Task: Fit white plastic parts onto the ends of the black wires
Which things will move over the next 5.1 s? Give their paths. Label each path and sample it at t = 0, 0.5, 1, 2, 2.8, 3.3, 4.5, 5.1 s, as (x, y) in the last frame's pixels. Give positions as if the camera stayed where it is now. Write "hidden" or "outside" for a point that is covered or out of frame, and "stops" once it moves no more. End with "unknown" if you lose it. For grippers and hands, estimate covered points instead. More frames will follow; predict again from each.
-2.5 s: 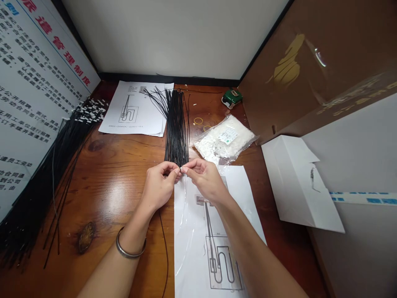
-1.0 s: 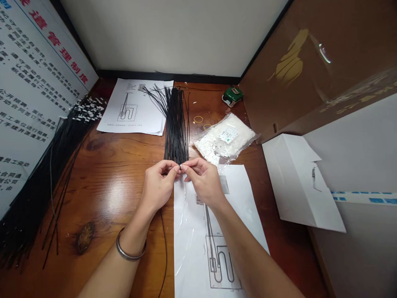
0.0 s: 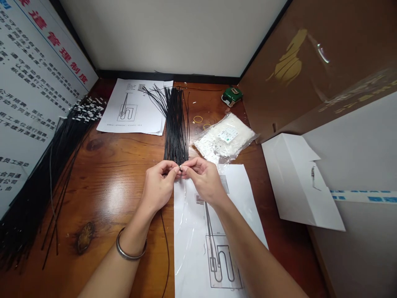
single black wire: (164, 228) (163, 228) (155, 234) (159, 228) (161, 229) (164, 230) (165, 229) (165, 225)

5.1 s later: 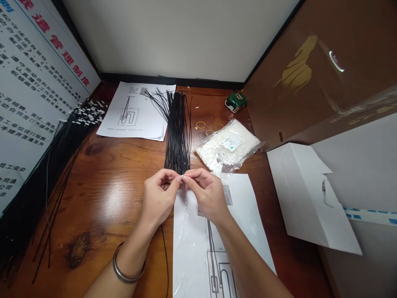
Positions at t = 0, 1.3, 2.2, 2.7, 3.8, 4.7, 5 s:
single black wire: (164, 240) (163, 234) (166, 237) (166, 237) (168, 232) stops

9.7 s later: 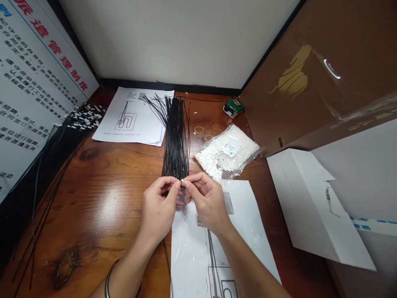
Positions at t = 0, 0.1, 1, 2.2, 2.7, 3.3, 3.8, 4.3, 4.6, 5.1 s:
single black wire: (165, 248) (165, 249) (166, 249) (167, 257) (166, 255) stops

